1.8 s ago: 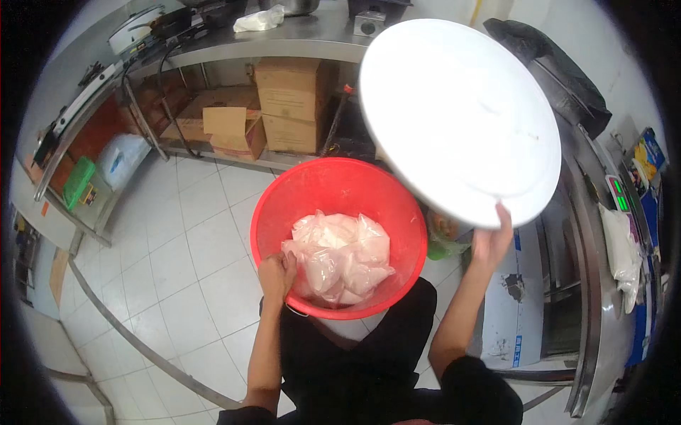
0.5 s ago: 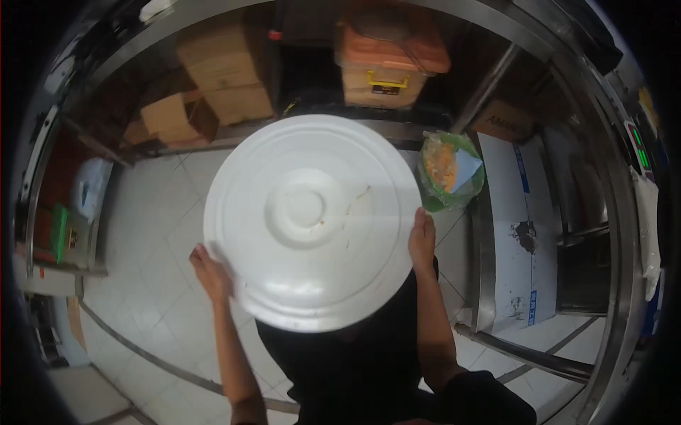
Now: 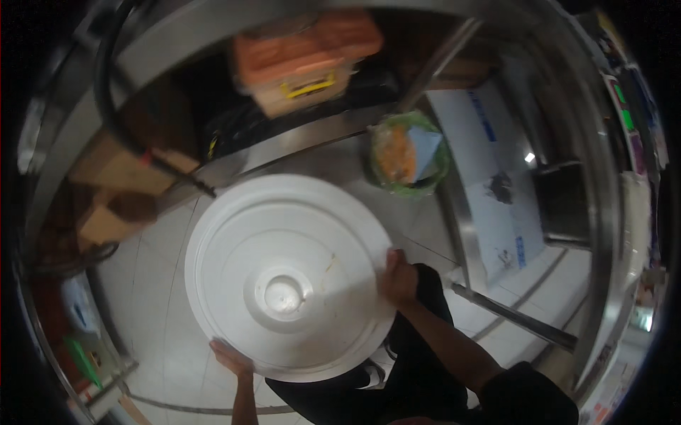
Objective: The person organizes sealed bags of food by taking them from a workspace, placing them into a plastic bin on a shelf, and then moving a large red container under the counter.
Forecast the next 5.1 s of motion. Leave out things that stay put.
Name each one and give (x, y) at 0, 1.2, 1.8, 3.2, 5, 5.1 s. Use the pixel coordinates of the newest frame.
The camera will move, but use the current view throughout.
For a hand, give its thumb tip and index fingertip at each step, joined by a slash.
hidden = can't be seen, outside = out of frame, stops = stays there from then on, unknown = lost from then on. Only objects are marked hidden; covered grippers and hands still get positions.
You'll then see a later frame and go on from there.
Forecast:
red plastic bucket: hidden hidden hidden (401, 260) (471, 206) (483, 201)
round white bucket lid: (289, 280) (324, 297) (378, 296) (376, 306) (541, 214) (549, 212)
left hand: (212, 343)/(213, 336) (212, 240)/(220, 235) (263, 283)/(275, 285) (230, 322)/(242, 317) (516, 276)/(515, 268) (527, 257)/(521, 251)
right hand: (389, 254)/(390, 259) (408, 306)/(409, 310) (439, 283)/(440, 281) (490, 298)/(472, 311) (536, 363)/(534, 349) (529, 369)/(523, 360)

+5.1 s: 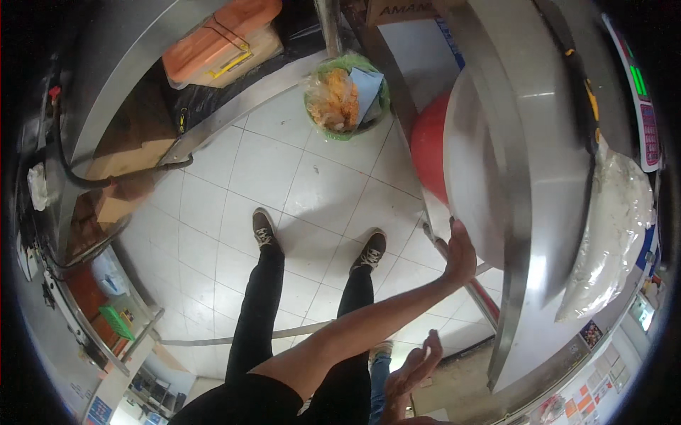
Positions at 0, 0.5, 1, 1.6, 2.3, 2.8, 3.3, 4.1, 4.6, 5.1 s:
larger bag of white powder: (604, 236) (604, 236) (604, 236) (604, 236) (562, 189) (372, 240) (166, 358) (224, 219) (251, 165) (234, 172)
smaller bag of white powder: (636, 202) (636, 202) (636, 202) (636, 202) (636, 202) (636, 202) (602, 224) (238, 164) (201, 111) (184, 96)
left hand: (457, 222)/(466, 210) (434, 228)/(435, 218) (206, 311)/(208, 311) (150, 231)/(161, 236) (287, 377)/(315, 344) (366, 269)/(373, 224) (163, 367)/(167, 347) (224, 217)/(220, 214) (247, 179)/(242, 171) (230, 175)/(226, 173)
right hand: (423, 349)/(433, 335) (370, 339)/(371, 332) (334, 305)/(330, 303) (496, 287)/(527, 276) (553, 223)/(571, 211) (518, 367)/(524, 311) (596, 222)/(610, 220) (231, 162)/(248, 158) (192, 114)/(204, 109) (177, 104)/(190, 98)

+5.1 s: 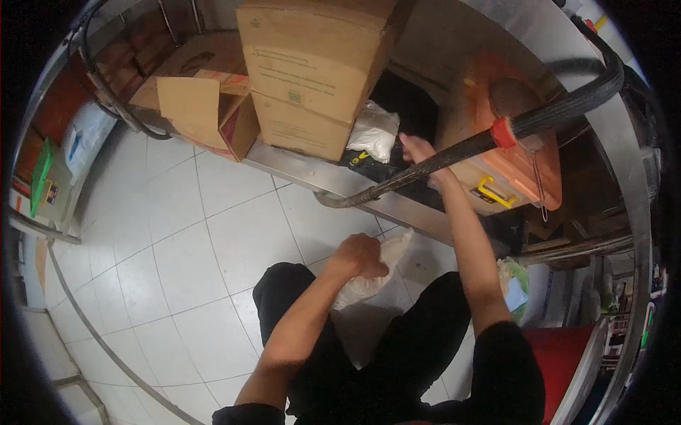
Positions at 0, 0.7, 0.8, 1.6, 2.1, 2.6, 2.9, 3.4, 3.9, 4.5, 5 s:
larger bag of white powder: (378, 268) (427, 182) (423, 158) (428, 142) stops
metal mesh strainer: (519, 108) (519, 108) (519, 108) (519, 108) (519, 108) (519, 108) (519, 108) (519, 108) (535, 127) (545, 275) (580, 320)
left hand: (385, 272)/(367, 259) (398, 185)/(415, 187) (399, 196)/(413, 203) (392, 204)/(397, 208) (404, 210)/(404, 218) (412, 214)/(409, 223) (421, 219)/(419, 227) (408, 220)/(405, 226) (417, 224)/(414, 232) (413, 224)/(411, 229) (411, 230)/(410, 236)
right hand: (404, 137)/(403, 146) (447, 187)/(437, 184) (447, 167)/(437, 163) (376, 159)/(378, 150) (367, 163)/(370, 160) (405, 201)/(407, 192) (401, 195)/(408, 189) (445, 156)/(449, 154) (538, 186)/(545, 188) (519, 373)/(511, 380) (529, 366)/(517, 370)

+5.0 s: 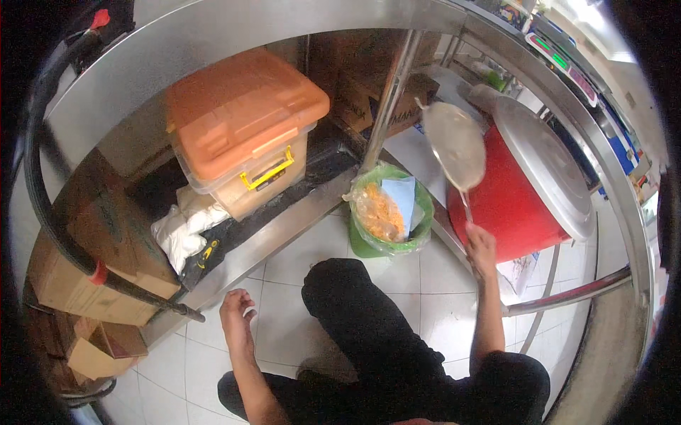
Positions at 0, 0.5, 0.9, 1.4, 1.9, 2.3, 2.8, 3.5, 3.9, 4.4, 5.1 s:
metal mesh strainer: (454, 146) (384, 87) hidden hidden hidden hidden hidden hidden hidden hidden hidden
orange bin lid: (245, 108) (245, 108) (245, 108) (243, 110) (245, 103) (183, 136) (134, 180) (164, 189) stops
clear plastic bin with yellow handle: (255, 175) (255, 175) (255, 175) (255, 175) (255, 175) (255, 175) (255, 175) (255, 175) (250, 163) (256, 168) (264, 195)
left hand: (237, 293)/(244, 294) (234, 288)/(241, 288) (245, 276)/(252, 279) (236, 278)/(243, 281) (236, 280)/(243, 281) (232, 276)/(239, 277) (234, 281)/(240, 280) (243, 273)/(246, 273) (244, 283)/(246, 283) (247, 284)/(247, 283) (267, 272)/(263, 270)
right hand: (470, 223)/(466, 238) (405, 98)/(402, 105) (423, 97)/(424, 95) (257, 119)/(301, 119) (271, 118)/(288, 108) (176, 168)/(191, 150) (151, 234)/(152, 224) (236, 172)/(235, 179) (267, 151)/(261, 152) (270, 154)/(267, 158) (299, 179)/(299, 182)

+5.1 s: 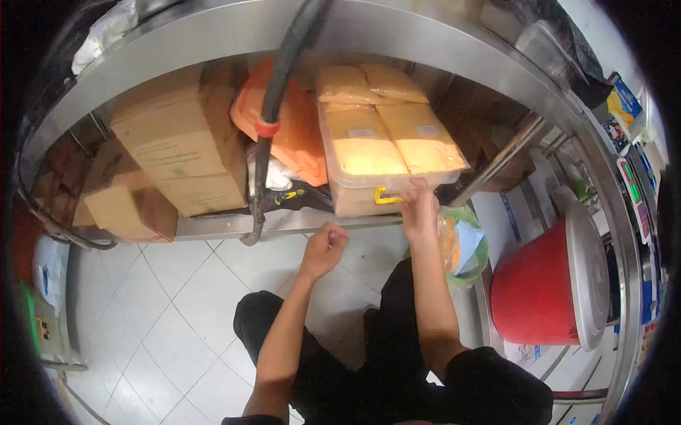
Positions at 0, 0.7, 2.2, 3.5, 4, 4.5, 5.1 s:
clear plastic bin with yellow handle: (385, 175) (373, 159) stops
sealed bag of yellow powder: (422, 138) (422, 138) (370, 88) (272, 205) (269, 176) (270, 160) (262, 167)
left hand: (341, 237)/(339, 234) (351, 248)/(347, 245) (324, 229)/(320, 230) (274, 217)/(292, 204) (278, 229)/(285, 230) (281, 231)/(289, 234) (288, 232)/(294, 234)
right hand: (415, 181)/(412, 183) (385, 139)/(389, 141) (396, 77)/(398, 72) (301, 200)/(297, 205) (280, 171)/(283, 167) (256, 186)/(255, 165) (340, 142)/(336, 135)

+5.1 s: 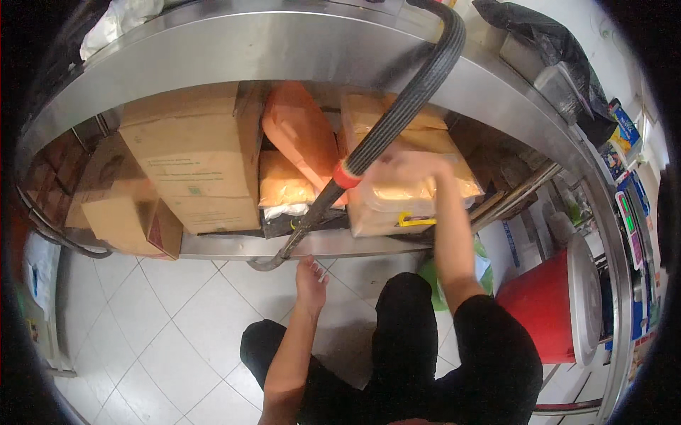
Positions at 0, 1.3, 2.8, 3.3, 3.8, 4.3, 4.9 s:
sealed bag of yellow powder: (396, 175) (360, 243) (286, 175) stops
left hand: (310, 257)/(314, 258) (323, 251)/(332, 248) (312, 254)/(316, 252) (319, 250)/(321, 253) (311, 255)/(313, 257) (303, 255)/(306, 258) (305, 255)/(308, 258)
right hand: (378, 174)/(373, 165) (383, 248)/(382, 241) (315, 239)/(306, 221) (432, 159)/(450, 136) (448, 160)/(458, 147) (481, 157)/(456, 152) (473, 157)/(457, 152)

